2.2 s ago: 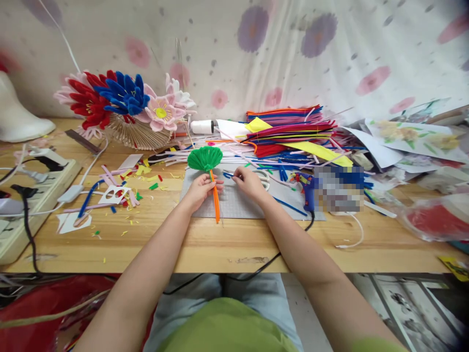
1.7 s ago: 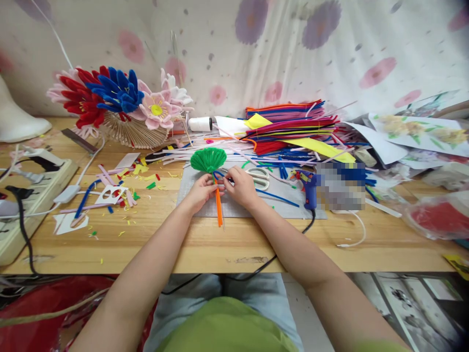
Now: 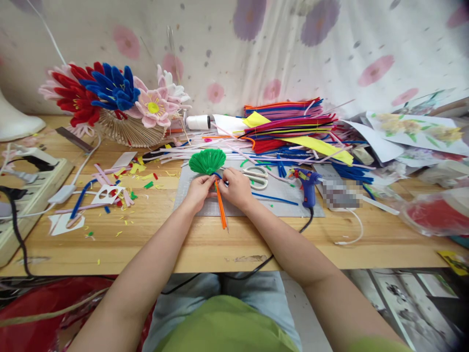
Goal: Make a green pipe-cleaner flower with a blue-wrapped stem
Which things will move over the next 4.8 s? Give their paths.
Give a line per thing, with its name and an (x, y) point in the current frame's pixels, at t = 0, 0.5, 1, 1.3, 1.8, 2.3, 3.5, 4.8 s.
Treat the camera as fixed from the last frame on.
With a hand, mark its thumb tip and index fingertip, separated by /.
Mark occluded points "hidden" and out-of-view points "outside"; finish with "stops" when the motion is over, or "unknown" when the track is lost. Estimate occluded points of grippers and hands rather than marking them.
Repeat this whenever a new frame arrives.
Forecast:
green pipe-cleaner flower with orange stem: (209, 165) (210, 164) (210, 163) (209, 164) (209, 165) (208, 164) (231, 124) hidden
blue pipe cleaner: (256, 194) (256, 193) (257, 193) (257, 193) (257, 193) (256, 193) hidden (258, 94)
left hand: (218, 175)/(219, 179) (215, 175)/(219, 178) (211, 168)/(219, 176) (215, 178)/(219, 176) (208, 177)/(204, 186) (214, 172)/(215, 178) (219, 140)/(221, 131) unknown

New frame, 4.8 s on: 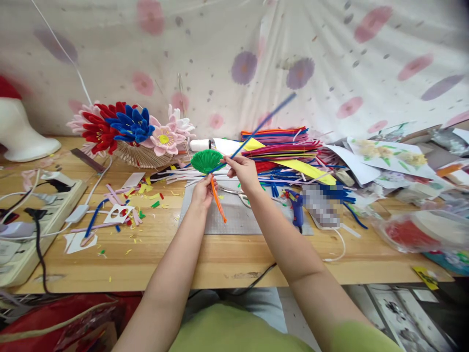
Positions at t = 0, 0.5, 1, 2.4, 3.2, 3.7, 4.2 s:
blue pipe cleaner: (252, 135) hidden hidden hidden hidden (201, 176) (194, 177)

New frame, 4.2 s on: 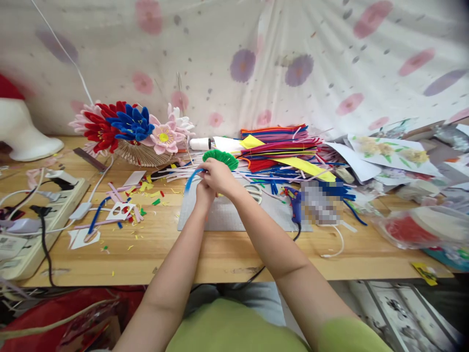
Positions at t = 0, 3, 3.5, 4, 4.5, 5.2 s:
green pipe-cleaner flower with orange stem: hidden hidden (209, 165) (212, 159) (219, 158) (223, 155)
blue pipe cleaner: (193, 175) (176, 171) (240, 167) (225, 171) (209, 176) (189, 148)
right hand: (200, 173)/(196, 173) (192, 174)/(192, 176) (229, 161)/(222, 166) unknown

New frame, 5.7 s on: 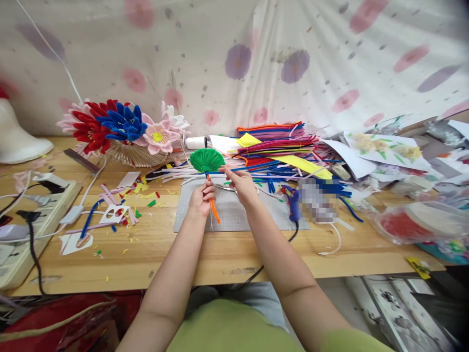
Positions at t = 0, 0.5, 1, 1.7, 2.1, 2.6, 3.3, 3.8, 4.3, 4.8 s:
green pipe-cleaner flower with orange stem: (207, 163) (209, 159) (212, 160) (197, 162) (195, 168) (197, 166) (204, 164) (216, 164) (211, 167) (217, 166)
blue pipe cleaner: (233, 170) (209, 175) (203, 178) (202, 162) (219, 174) (199, 180) (205, 175) (215, 174) (210, 178) (210, 180)
left hand: (210, 183)/(209, 179) (211, 181)/(209, 176) (212, 181)/(210, 178) (204, 183)/(203, 185) (199, 187)/(198, 183) (201, 185)/(198, 183) (206, 174)/(206, 179) (214, 175)/(215, 177) (212, 181)/(212, 182) (212, 183)/(215, 180)
right hand: (224, 168)/(220, 171) (212, 186)/(210, 182) (219, 181)/(217, 185) (193, 173)/(192, 179) (212, 174)/(208, 175) (203, 181)/(198, 184) (206, 173)/(208, 175) (218, 169)/(220, 173) (215, 179)/(217, 182) (212, 182)/(213, 187)

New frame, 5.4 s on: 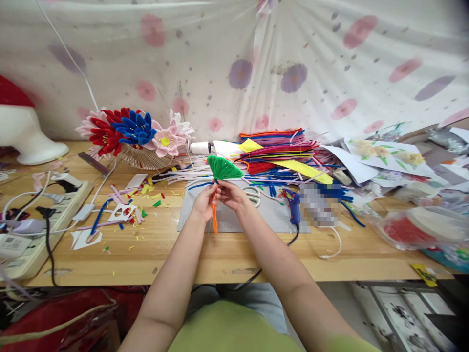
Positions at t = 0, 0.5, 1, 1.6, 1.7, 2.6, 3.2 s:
green pipe-cleaner flower with orange stem: (222, 171) (222, 170) (222, 172) (223, 172) (223, 172) (218, 172) (211, 172)
blue pipe cleaner: (202, 185) (201, 184) (199, 181) (201, 182) (206, 196) (190, 176) (231, 180)
left hand: (218, 184)/(217, 186) (210, 181)/(213, 184) (209, 181)/(209, 183) (210, 187)/(209, 181) (209, 185)/(206, 182) (212, 189)/(214, 190) (211, 187)/(212, 186)
right hand: (217, 181)/(216, 183) (216, 179)/(216, 180) (214, 181)/(219, 182) (215, 180)/(220, 182) (215, 180)/(220, 183) (201, 185)/(199, 186) (226, 179)/(227, 184)

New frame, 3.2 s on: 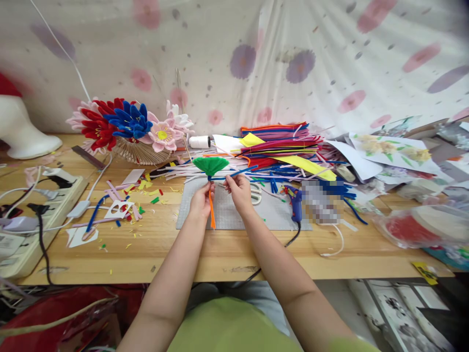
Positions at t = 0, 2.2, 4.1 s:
green pipe-cleaner flower with orange stem: (210, 168) (177, 157) (208, 163)
blue pipe cleaner: (232, 176) (190, 180) (182, 185)
left hand: (211, 184)/(211, 183) (183, 171)/(183, 176) (203, 181)/(202, 182)
right hand: (226, 175)/(227, 181) (183, 179)/(178, 176) (191, 185)/(191, 186)

